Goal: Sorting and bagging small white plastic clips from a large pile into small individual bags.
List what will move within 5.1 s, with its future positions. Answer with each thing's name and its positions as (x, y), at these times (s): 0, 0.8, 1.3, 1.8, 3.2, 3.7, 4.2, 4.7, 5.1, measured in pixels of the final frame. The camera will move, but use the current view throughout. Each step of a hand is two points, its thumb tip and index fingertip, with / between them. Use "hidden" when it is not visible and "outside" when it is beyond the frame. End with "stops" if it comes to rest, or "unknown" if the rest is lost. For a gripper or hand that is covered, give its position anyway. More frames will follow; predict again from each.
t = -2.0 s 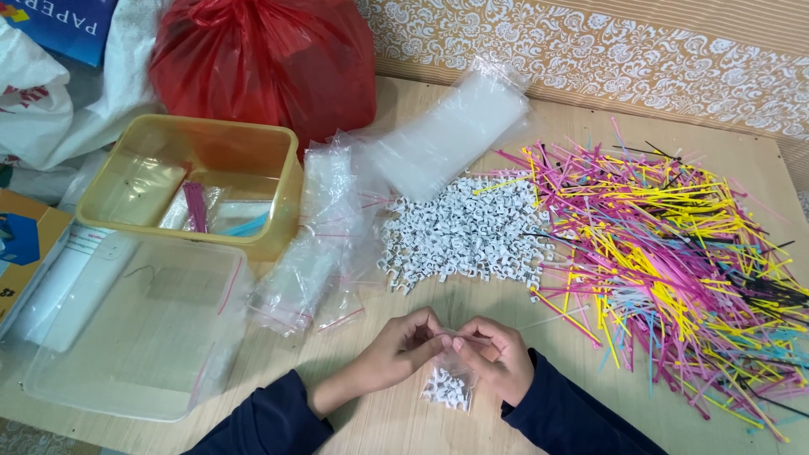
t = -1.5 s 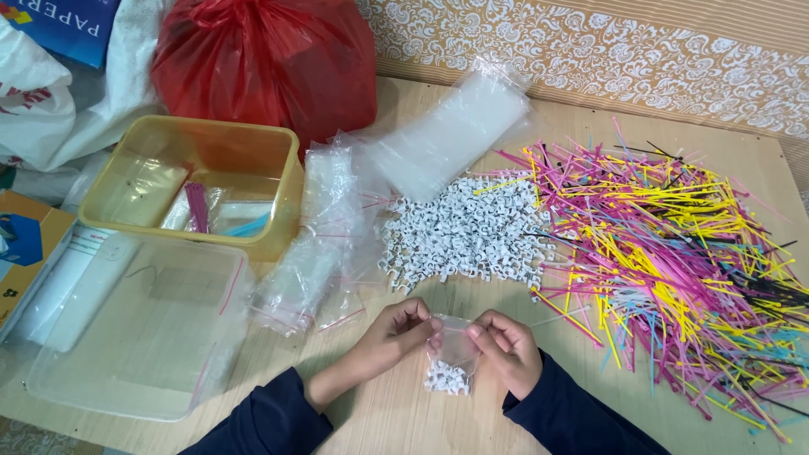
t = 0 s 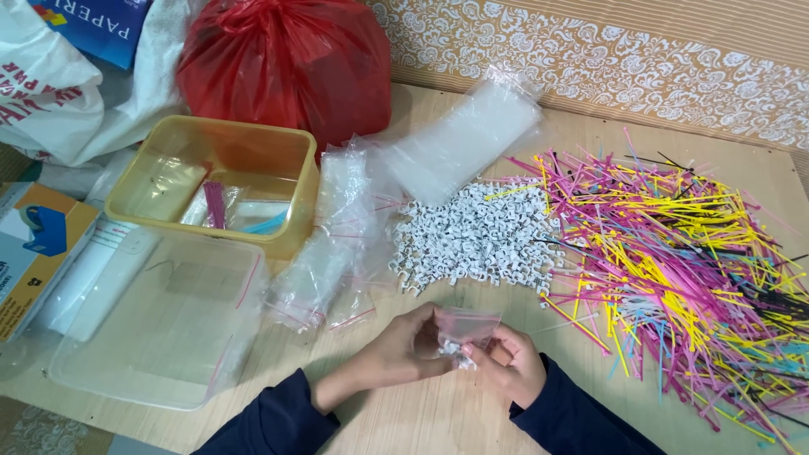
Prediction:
small zip bag filled with white clips: (464, 337) (286, 323) (211, 271) (238, 296) (242, 285) stops
left hand: (460, 362)/(458, 330) (282, 345)/(271, 331) (201, 281)/(195, 269) (227, 310)/(227, 294) (411, 330)/(426, 317) (438, 297)/(448, 274) (446, 300)/(442, 286) (436, 298)/(445, 281) (438, 308)/(446, 305)
right hand: (467, 351)/(464, 336) (290, 320)/(281, 313) (193, 259)/(182, 261) (249, 272)/(230, 273) (457, 320)/(455, 300) (475, 304)/(472, 276) (477, 309)/(476, 301) (456, 355)/(453, 346) (468, 316)/(464, 297)

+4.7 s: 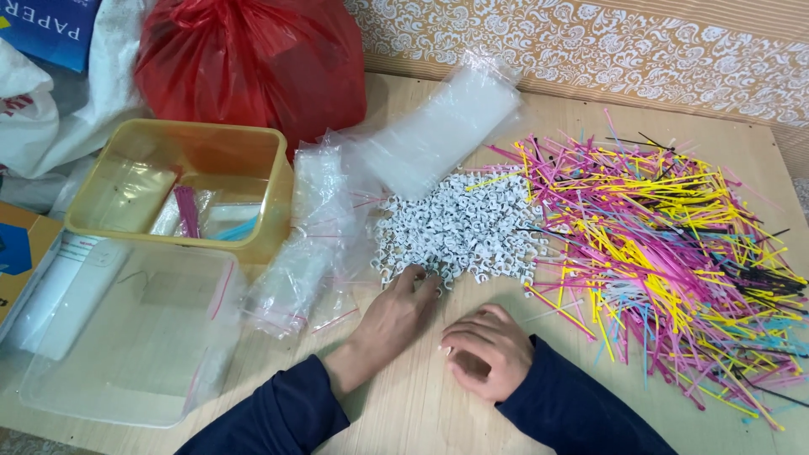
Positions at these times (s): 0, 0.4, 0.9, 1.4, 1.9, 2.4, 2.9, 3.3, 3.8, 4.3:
left hand: (427, 296)/(435, 279) (429, 307)/(438, 304) (440, 331)/(438, 322) (433, 313)/(431, 304) (413, 306)/(427, 299) (441, 350)/(453, 356) (406, 295)/(422, 278) (419, 295)/(425, 288) (442, 334)/(442, 328) (414, 289)/(419, 282)
right hand: (449, 356)/(445, 346) (459, 315)/(455, 295) (462, 323)/(452, 314) (463, 317)/(452, 305) (471, 329)/(450, 321) (467, 308)/(458, 289) (449, 348)/(439, 347) (454, 302)/(446, 278) (460, 305)/(447, 281) (458, 308)/(450, 303)

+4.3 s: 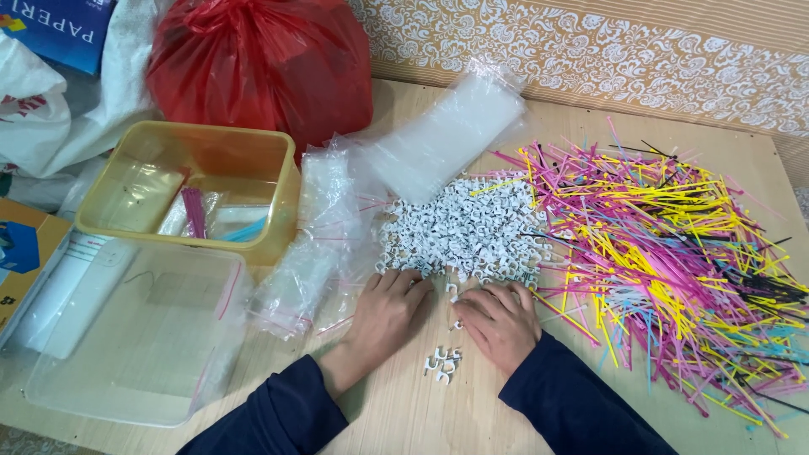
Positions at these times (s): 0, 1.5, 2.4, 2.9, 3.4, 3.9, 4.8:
left hand: (420, 292)/(425, 285) (406, 288)/(416, 283) (428, 308)/(429, 301) (413, 299)/(418, 290) (407, 293)/(411, 283) (413, 287)/(412, 281) (421, 294)/(418, 290)
right hand: (464, 312)/(456, 307) (463, 338)/(450, 338) (475, 307)/(461, 294) (469, 303)/(469, 298) (471, 304)/(471, 296) (465, 327)/(455, 326) (480, 313)/(462, 299)

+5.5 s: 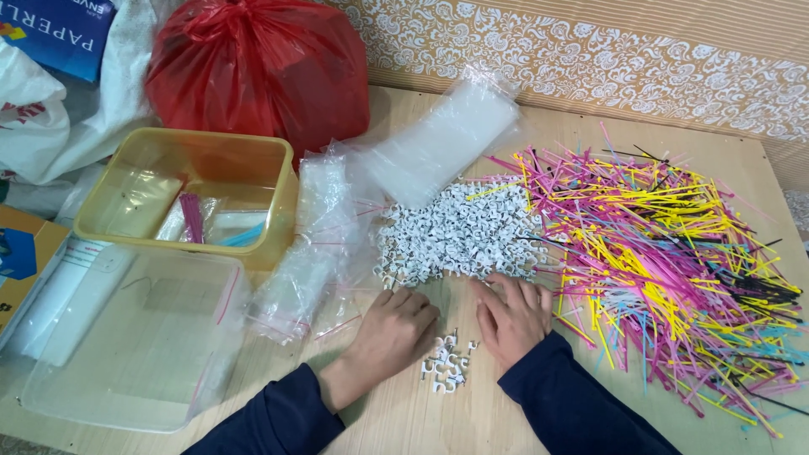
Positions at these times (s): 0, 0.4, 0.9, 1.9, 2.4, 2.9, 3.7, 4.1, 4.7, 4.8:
small clear zip bag: (336, 315) (336, 315) (336, 315) (328, 328) (324, 335) (321, 333) (387, 341) (439, 369) stops
left hand: (435, 321)/(430, 317) (448, 333)/(449, 316) (450, 332)/(440, 320) (369, 330)/(364, 316) (315, 352)/(307, 345) (319, 348)/(311, 349) (394, 343)/(393, 350) (450, 331)/(448, 343) (449, 336)/(437, 338) (446, 337)/(433, 336)
right hand: (484, 300)/(471, 280) (484, 293)/(475, 276) (467, 304)/(466, 297) (417, 321)/(410, 320) (356, 345)/(344, 324) (343, 332)/(341, 328) (428, 331)/(418, 333) (465, 353)/(465, 332) (468, 343)/(467, 340) (472, 337)/(465, 337)

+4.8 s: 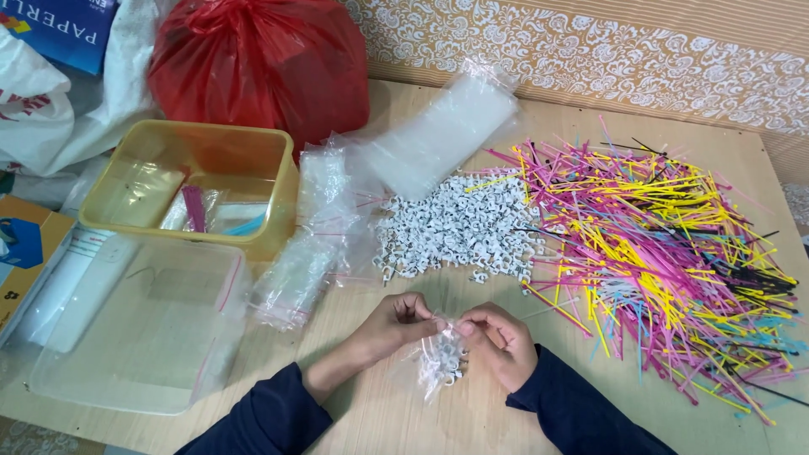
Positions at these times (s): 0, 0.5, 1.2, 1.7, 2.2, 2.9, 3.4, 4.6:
small clear zip bag: (435, 355) (427, 352) (400, 305) (400, 305) (406, 310) (418, 344) (400, 305) (423, 352)
left hand: (440, 327)/(427, 325) (437, 326)/(464, 339) (396, 268)/(424, 269) (394, 267)/(427, 273) (403, 276)/(433, 282) (429, 327)/(462, 334) (387, 266)/(426, 273) (439, 340)/(465, 346)
right hand: (465, 326)/(458, 326) (468, 348)/(466, 340) (460, 373)/(441, 343) (458, 353)/(444, 338) (464, 339)/(451, 335) (472, 331)/(457, 313) (468, 349)/(463, 345) (465, 339)/(461, 336)

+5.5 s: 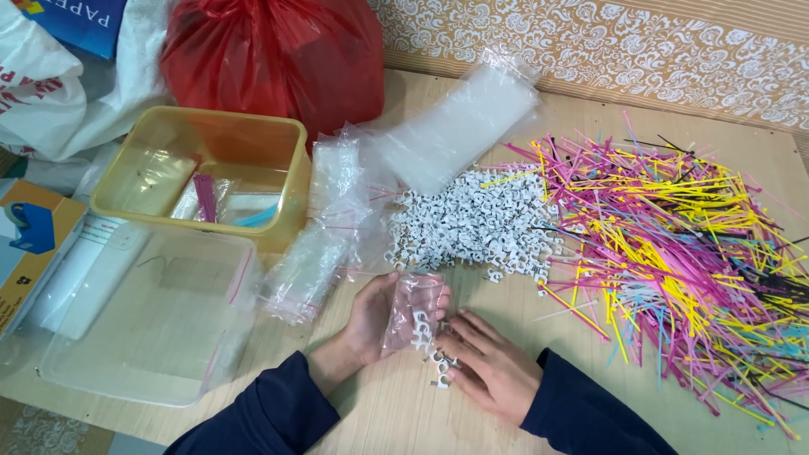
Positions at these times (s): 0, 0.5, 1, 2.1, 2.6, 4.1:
small clear zip bag: (413, 313) (413, 314) (428, 348) (411, 311) (407, 306) (438, 362)
small bunch of white plastic clips: (442, 363) (439, 375) (439, 375) (439, 375) (441, 364) (435, 380)
left hand: (400, 273)/(442, 280) (400, 274)/(440, 281) (442, 319)/(470, 334) (400, 270)/(438, 271) (389, 265)/(431, 265) (445, 342)/(473, 346)
right hand: (449, 371)/(436, 340) (471, 336)/(460, 331) (493, 314)/(485, 305) (488, 352)/(468, 325) (419, 401)/(410, 352) (484, 345)/(459, 345)

